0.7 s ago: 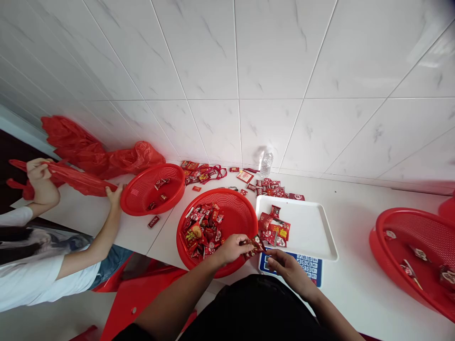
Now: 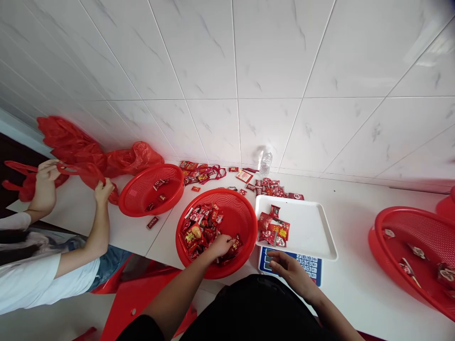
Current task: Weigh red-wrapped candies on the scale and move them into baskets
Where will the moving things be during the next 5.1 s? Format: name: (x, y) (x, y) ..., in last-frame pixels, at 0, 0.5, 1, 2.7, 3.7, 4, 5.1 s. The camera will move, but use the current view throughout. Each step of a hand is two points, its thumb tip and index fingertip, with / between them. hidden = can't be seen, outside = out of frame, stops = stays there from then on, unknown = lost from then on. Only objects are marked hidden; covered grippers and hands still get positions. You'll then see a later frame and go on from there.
left hand: (236, 240)/(231, 248) (217, 213)/(214, 204) (234, 233)/(232, 226) unknown
right hand: (272, 262)/(267, 255) (272, 264)/(267, 257) (273, 265)/(269, 257) (274, 266)/(269, 259) (269, 259)/(268, 260) (271, 259)/(268, 259) (273, 252)/(273, 259)

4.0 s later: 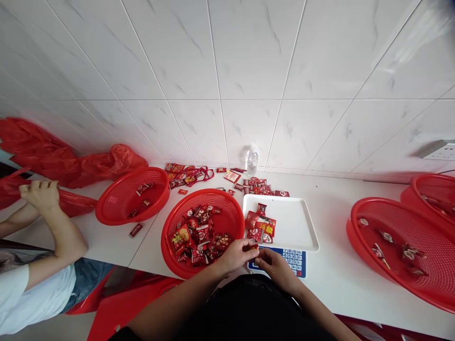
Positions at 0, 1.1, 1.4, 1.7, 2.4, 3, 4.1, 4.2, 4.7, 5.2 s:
left hand: (260, 252)/(261, 249) (258, 242)/(255, 247) (258, 242)/(254, 248) (261, 250)/(258, 253) (260, 250)/(257, 254) (258, 248)/(258, 256) (256, 245)/(256, 242) (257, 243)/(256, 230) (264, 237)/(269, 221) (260, 215)/(259, 209)
right hand: (256, 258)/(254, 259) (258, 251)/(259, 258) (257, 252)/(256, 257) (255, 255)/(255, 263) (255, 255)/(254, 263) (257, 254)/(256, 266) (264, 243)/(265, 257) (270, 238)/(270, 252) (274, 237)/(276, 228) (263, 235)/(267, 216)

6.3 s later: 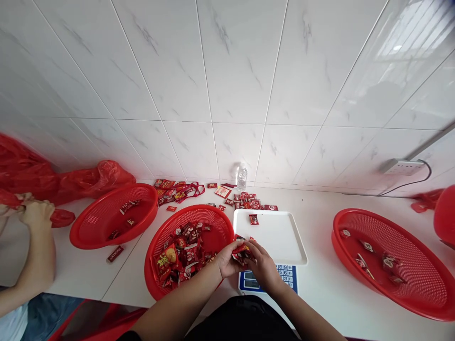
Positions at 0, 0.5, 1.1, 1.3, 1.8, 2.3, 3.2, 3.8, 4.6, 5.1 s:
bunch of red and yellow candy packets: (242, 253) (242, 261) (226, 257) (224, 263) (231, 266) (218, 266) (133, 212) stops
dark red wrapped candy: (254, 219) (254, 219) (254, 219) (249, 215) (217, 253) hidden hidden hidden hidden hidden
handful of red candies: hidden hidden hidden hidden hidden hidden hidden hidden (213, 235) (256, 234)
left hand: (243, 240)/(247, 243) (241, 248)/(247, 251) (222, 247)/(227, 249) (220, 251)/(226, 254) (225, 252)/(232, 258) (217, 265)/(221, 262) (123, 206)/(127, 205) (205, 241)/(197, 227) (216, 235)/(214, 226) (229, 222)/(229, 218)
right hand: (251, 259)/(243, 242) (246, 249)/(243, 246) (251, 235)/(246, 233) (251, 223)/(246, 218) (240, 248)/(231, 245) (209, 280)/(211, 248) (230, 274)/(237, 258) (231, 274)/(233, 259) (257, 271)/(254, 259) (262, 270)/(259, 258)

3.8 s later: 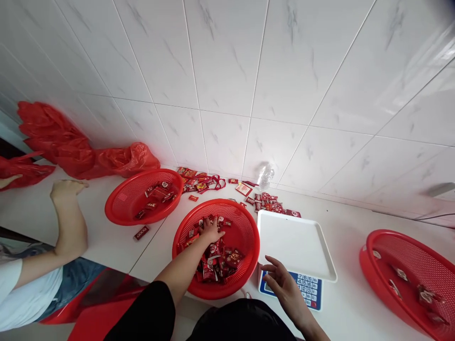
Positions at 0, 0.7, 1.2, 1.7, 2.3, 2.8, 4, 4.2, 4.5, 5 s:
handful of red candies: hidden (240, 229) (288, 237) (288, 237) (283, 241) (283, 239) (283, 239) (283, 239) (280, 239) (274, 233)
left hand: (228, 234)/(219, 218) (242, 230)/(240, 221) (258, 220)/(257, 215) (243, 246)/(240, 228) (237, 241)/(240, 236) unknown
right hand: (269, 274)/(266, 258) (294, 276)/(287, 263) (298, 276)/(291, 263) (298, 252)/(297, 240) (282, 250)/(279, 236) (295, 257)/(291, 245) (291, 260)/(286, 247) (290, 258)/(286, 245) (283, 256)/(281, 239) (271, 243)/(268, 232)

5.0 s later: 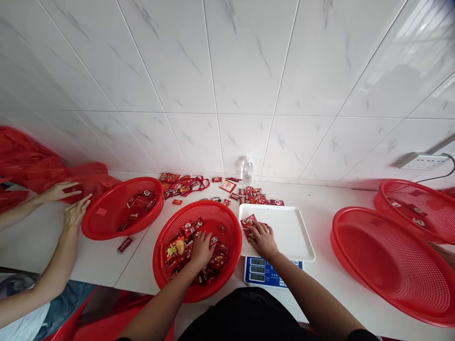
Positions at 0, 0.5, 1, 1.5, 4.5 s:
handful of red candies: (252, 227) (258, 220) (280, 236) (274, 235) (372, 263)
left hand: (213, 244)/(212, 234) (246, 225)/(250, 217) (249, 216)/(254, 208) (264, 233)/(267, 222) (201, 232)/(195, 222)
right hand: (250, 238)/(248, 227) (261, 226)/(259, 218) (274, 224)/(276, 225) unknown

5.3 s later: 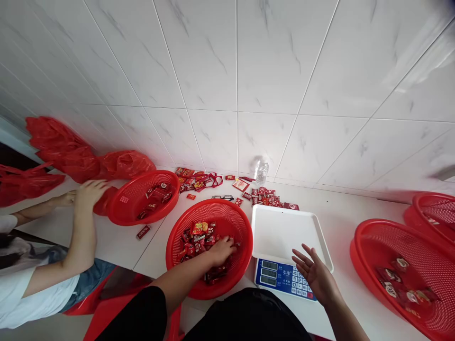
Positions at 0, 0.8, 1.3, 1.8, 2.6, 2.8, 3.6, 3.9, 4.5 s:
handful of red candies: hidden (232, 241) (238, 228) (273, 230) (271, 230) (271, 230) (271, 230) (266, 235) (268, 232)
left hand: (229, 256)/(237, 254) (234, 246)/(237, 240) (245, 225)/(243, 224) (274, 225)/(268, 219) (237, 253)/(238, 240) unknown
right hand: (313, 249)/(303, 245) (313, 252)/(303, 248) (314, 252)/(304, 248) (314, 254)/(303, 250) (288, 254)/(279, 246) (292, 246)/(283, 238) (281, 237)/(279, 228) (260, 236)/(262, 218) (268, 239)/(269, 224)

